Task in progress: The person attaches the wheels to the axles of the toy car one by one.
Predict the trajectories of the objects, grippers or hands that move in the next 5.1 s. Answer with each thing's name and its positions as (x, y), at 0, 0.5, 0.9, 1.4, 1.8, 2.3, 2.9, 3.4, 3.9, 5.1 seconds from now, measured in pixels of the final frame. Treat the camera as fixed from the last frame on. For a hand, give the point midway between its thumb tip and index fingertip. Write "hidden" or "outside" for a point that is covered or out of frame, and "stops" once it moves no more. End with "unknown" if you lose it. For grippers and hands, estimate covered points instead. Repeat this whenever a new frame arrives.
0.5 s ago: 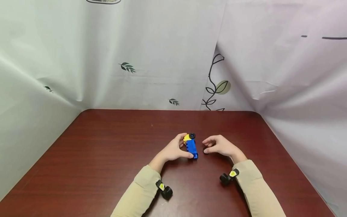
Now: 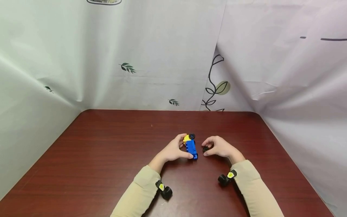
blue and yellow toy block car: (191, 146) (191, 146) (191, 145) (191, 142) (190, 139) stops
black toy wheel: (205, 149) (206, 146) (205, 141) (204, 137) (203, 135) (201, 135) (196, 137) (194, 139) stops
left hand: (188, 145) (188, 144) (187, 144) (187, 141) (186, 139) stops
right hand: (202, 152) (201, 148) (201, 142) (200, 138) (199, 136) (197, 135) (195, 139) (191, 140) (192, 138) (190, 136)

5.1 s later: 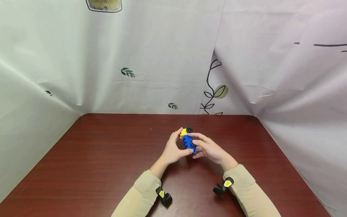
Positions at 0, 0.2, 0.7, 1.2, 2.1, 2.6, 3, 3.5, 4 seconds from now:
blue and yellow toy block car: (188, 140) (188, 140) (189, 140) (188, 140) (185, 135) (182, 134) (186, 133) stops
black toy wheel: (194, 143) (194, 143) (194, 143) (193, 144) (191, 137) (188, 134) (194, 129) (196, 127) hidden
left hand: (185, 139) (185, 140) (186, 140) (186, 139) (181, 134) (178, 134) stops
right hand: (188, 139) (189, 138) (190, 135) (191, 134) (191, 136) (188, 142) (195, 135) (199, 132) (197, 135)

